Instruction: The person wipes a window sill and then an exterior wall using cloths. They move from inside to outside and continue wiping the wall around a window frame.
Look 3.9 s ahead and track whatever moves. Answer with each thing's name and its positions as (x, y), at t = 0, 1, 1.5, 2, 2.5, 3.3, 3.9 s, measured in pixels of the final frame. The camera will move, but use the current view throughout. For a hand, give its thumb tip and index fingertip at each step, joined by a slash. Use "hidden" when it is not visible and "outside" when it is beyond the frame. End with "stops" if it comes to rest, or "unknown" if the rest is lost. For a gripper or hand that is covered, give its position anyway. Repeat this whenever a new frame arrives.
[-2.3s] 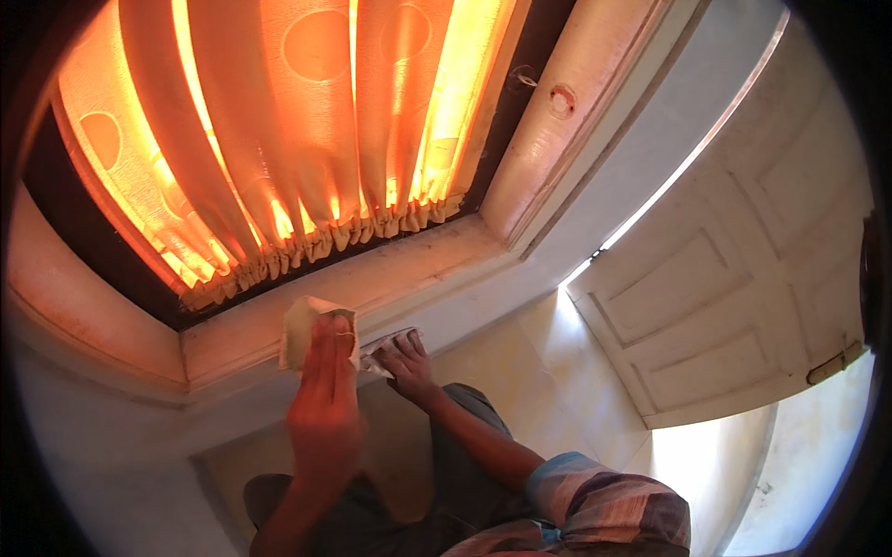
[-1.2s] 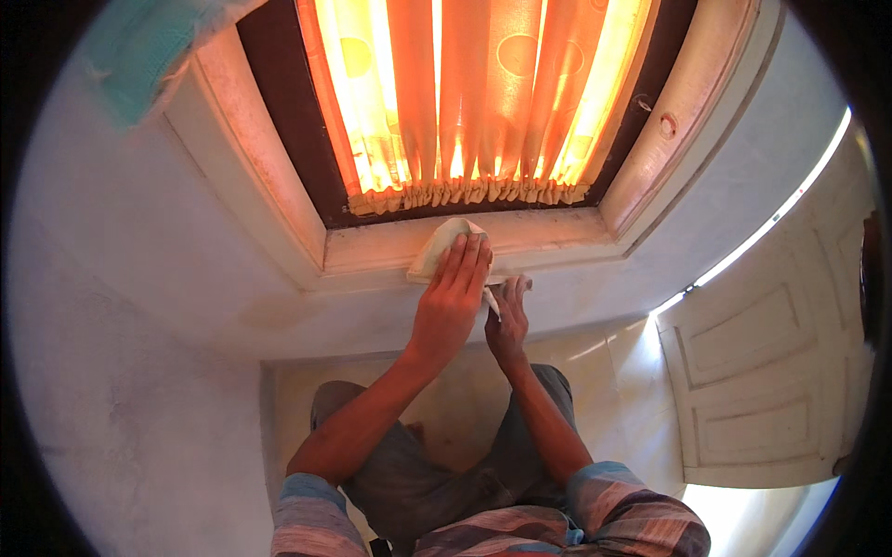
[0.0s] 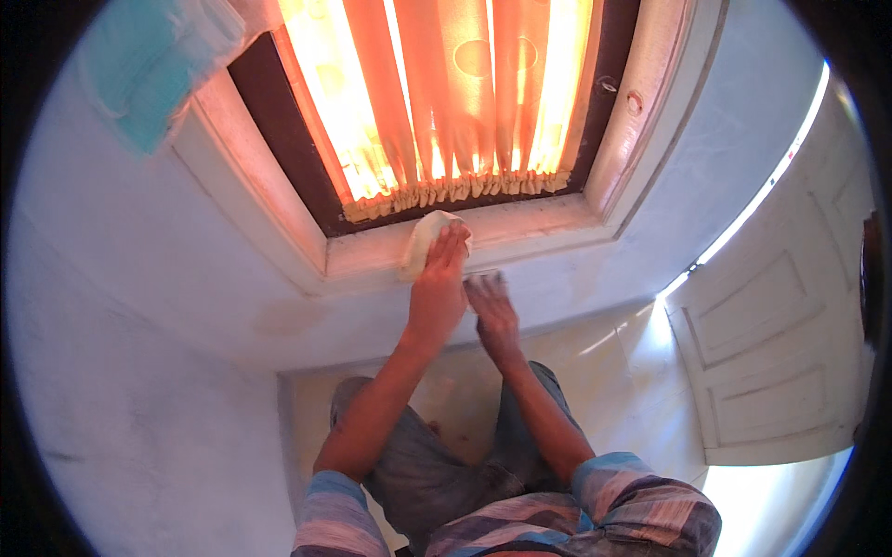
cream folded cloth: (432, 242) (434, 240) (428, 239) (428, 243) (430, 239) (499, 319) (516, 353)
white mottled cloth: (482, 285) (488, 274) (468, 283) (474, 283) (503, 268) (536, 344) (542, 370)
left hand: (451, 272)/(462, 228) (446, 271)/(461, 228) (438, 268)/(457, 226) (436, 267)/(455, 230) (440, 261)/(455, 227) (499, 322)/(507, 309) (533, 364)/(526, 344)
right hand: (489, 303)/(471, 282) (492, 294)/(485, 270) (473, 302)/(461, 277) (482, 302)/(470, 275) (504, 294)/(507, 264) (553, 345)/(538, 330) (550, 371)/(549, 369)

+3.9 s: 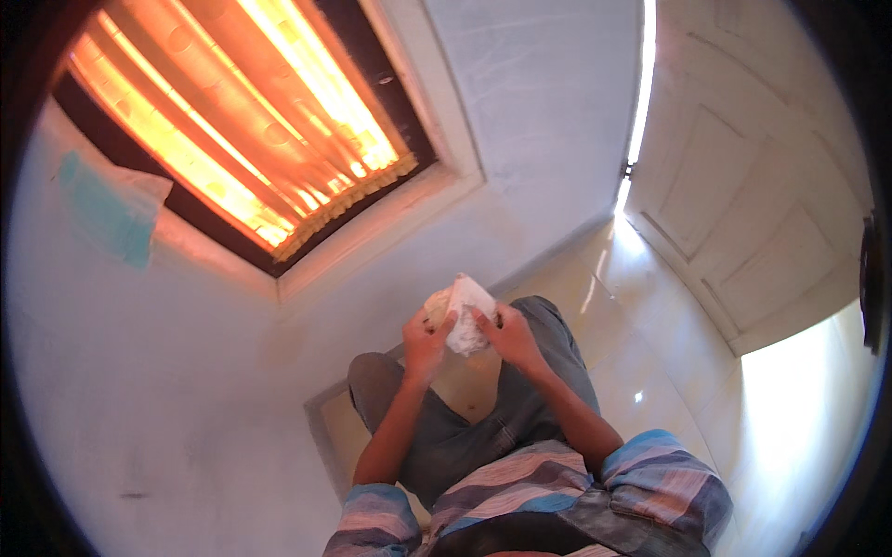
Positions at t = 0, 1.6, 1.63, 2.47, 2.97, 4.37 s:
white mottled cloth: (470, 315) (802, 189) (823, 204) hidden hidden hidden
left hand: (453, 311)/(447, 298) (803, 173)/(787, 190) (826, 187)/(808, 202) unknown

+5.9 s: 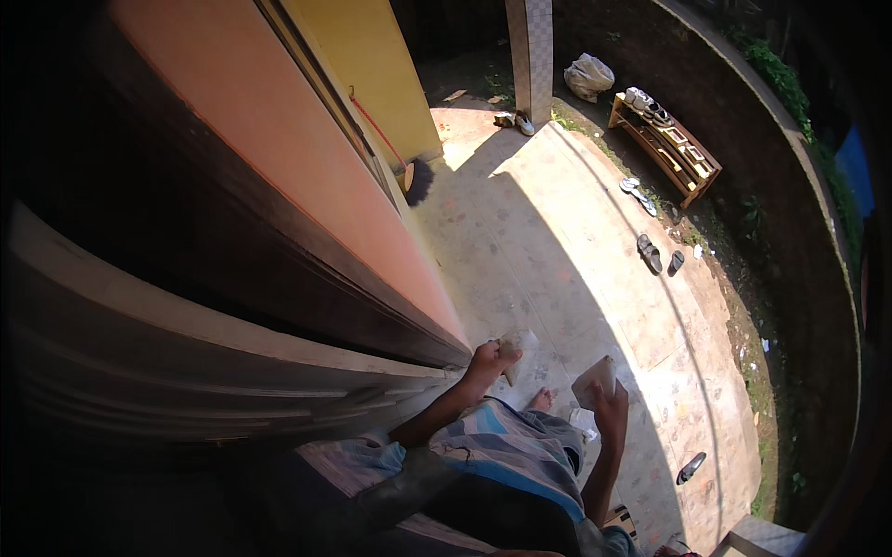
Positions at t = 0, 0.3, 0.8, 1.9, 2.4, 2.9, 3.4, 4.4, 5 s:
cream folded cloth: (517, 354) (545, 293) (504, 188) (359, 204) (369, 216) (366, 214) (364, 198) (348, 65) (317, 56)
white mottled cloth: (595, 383) (631, 285) (563, 191) (460, 102) (462, 124) (450, 126) (434, 108) (379, 60) (330, 39)
left hand: (520, 352)/(521, 346) (546, 292)/(545, 289) (507, 186)/(503, 189) (365, 198)/(346, 207) (378, 211)/(354, 221) (373, 203)/(357, 223) (367, 195)/(348, 205) (348, 61)/(339, 70) (321, 54)/(316, 59)
right hand: (596, 380)/(599, 378) (632, 283)/(631, 281) (563, 184)/(563, 185) (458, 99)/(456, 103) (463, 122)/(457, 125) (453, 125)/(447, 129) (435, 106)/(430, 111) (380, 56)/(376, 60) (331, 39)/(326, 44)

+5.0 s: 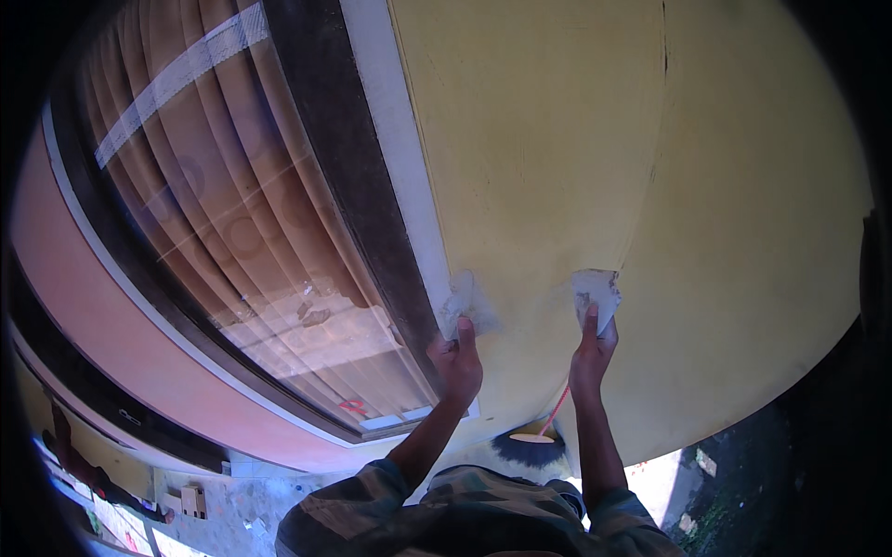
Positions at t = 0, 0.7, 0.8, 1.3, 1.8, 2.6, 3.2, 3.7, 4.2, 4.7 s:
cream folded cloth: (464, 306) (453, 253) (448, 253) (447, 247) (464, 246) (528, 303) (527, 127) (510, 137) (508, 148) (504, 124)
white mottled cloth: (595, 299) (538, 169) (533, 176) (513, 138) (518, 145) (490, 205) (472, 245) (480, 254) stops
left hand: (460, 319)/(463, 306) (467, 270)/(468, 234) (462, 269)/(463, 233) (460, 268)/(459, 232) (449, 248)/(464, 237) (501, 281)/(516, 283) (483, 273)/(498, 262) (479, 272)/(488, 240) stops
right hand: (589, 305)/(584, 293) (517, 198)/(517, 161) (513, 200)/(514, 163) (497, 158)/(492, 120) (520, 161)/(525, 125) (534, 284)/(527, 278) (517, 145)/(520, 109) (496, 156)/(486, 124) (491, 166)/(479, 132) (489, 143)/(473, 106)

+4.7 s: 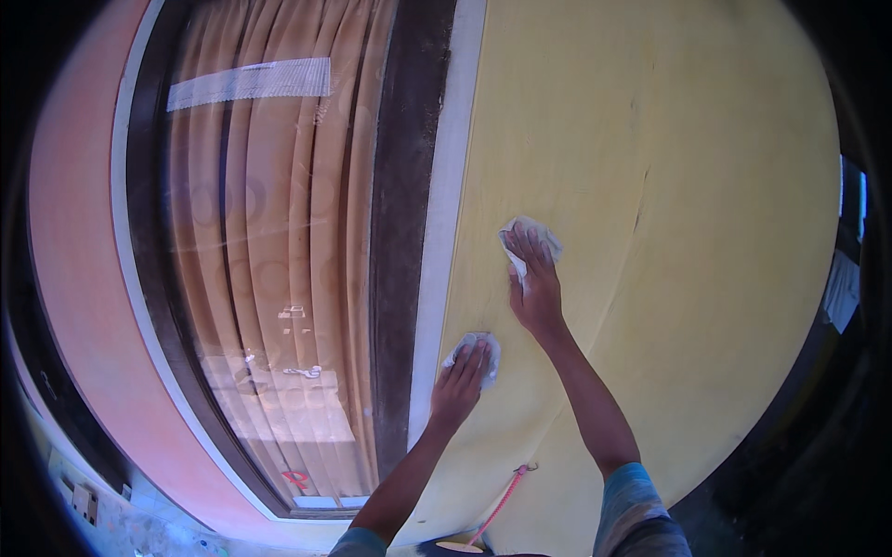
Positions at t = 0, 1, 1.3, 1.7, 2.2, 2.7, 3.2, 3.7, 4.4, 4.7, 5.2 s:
cream folded cloth: (531, 246) (547, 159) (536, 176) (540, 149) (561, 189) (557, 234) (586, 258) (602, 214) (590, 241) (578, 223) (557, 219)
white mottled cloth: (474, 359) (468, 357) (472, 360) (465, 357) (478, 353) (456, 367) (450, 370) (457, 376) (480, 385) (472, 383) (467, 384)
left hand: (466, 377)/(484, 349) (465, 377)/(482, 349) (466, 378)/(484, 351) (460, 380)/(478, 351) (479, 373)/(491, 340) (464, 385)/(467, 352) (468, 379)/(460, 355) (473, 385)/(464, 363) (489, 393)/(486, 369) (483, 397)/(483, 370) (483, 399)/(474, 372)
right hand: (514, 259)/(512, 226) (531, 176)/(529, 141) (517, 194)/(515, 158) (524, 159)/(522, 125) (543, 199)/(544, 166) (541, 246)/(543, 220) (574, 262)/(579, 233) (594, 229)/(597, 203) (578, 242)/(585, 215) (568, 234)/(570, 207) (544, 230)/(546, 199)

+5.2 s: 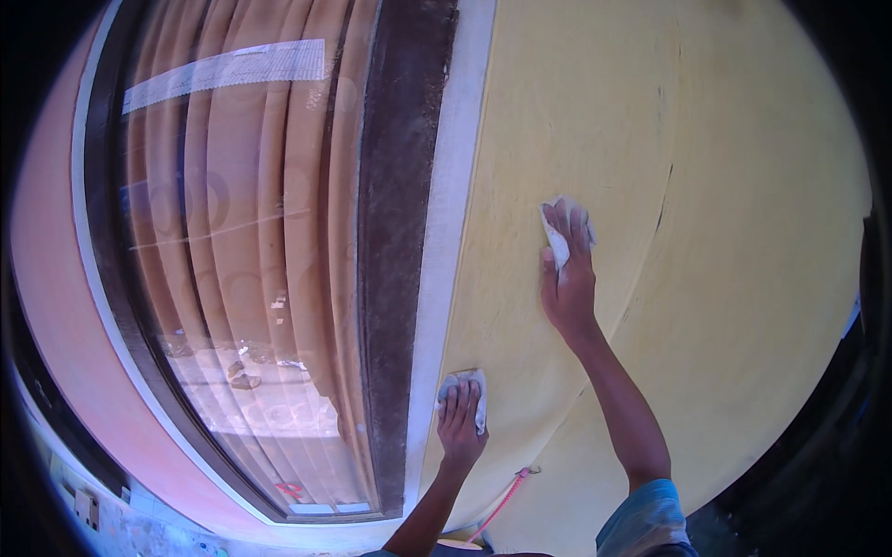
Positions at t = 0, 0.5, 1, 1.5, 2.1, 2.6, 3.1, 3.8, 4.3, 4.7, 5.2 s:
cream folded cloth: (566, 230) (552, 185) (543, 165) (518, 131) (541, 69) (551, 40) (540, 22) (501, 54) (515, 42) (501, 56) (502, 57)
white mottled cloth: (463, 398) (452, 399) (443, 397) (438, 396) (421, 394) stops
left hand: (479, 414)/(471, 386) (470, 413)/(460, 388) (464, 410)/(451, 384) (461, 409)/(445, 383) (445, 406)/(427, 381) (451, 406)/(434, 381) (445, 408)/(433, 383) stops
right hand: (551, 242)/(555, 206) (540, 201)/(536, 163) (538, 179)/(531, 141) (511, 143)/(497, 107) (526, 91)/(519, 52) (530, 51)/(521, 24) (524, 40)/(520, 19) (488, 64)/(479, 35) (496, 48)/(488, 22) (478, 60)/(475, 37) (482, 68)/(479, 37)

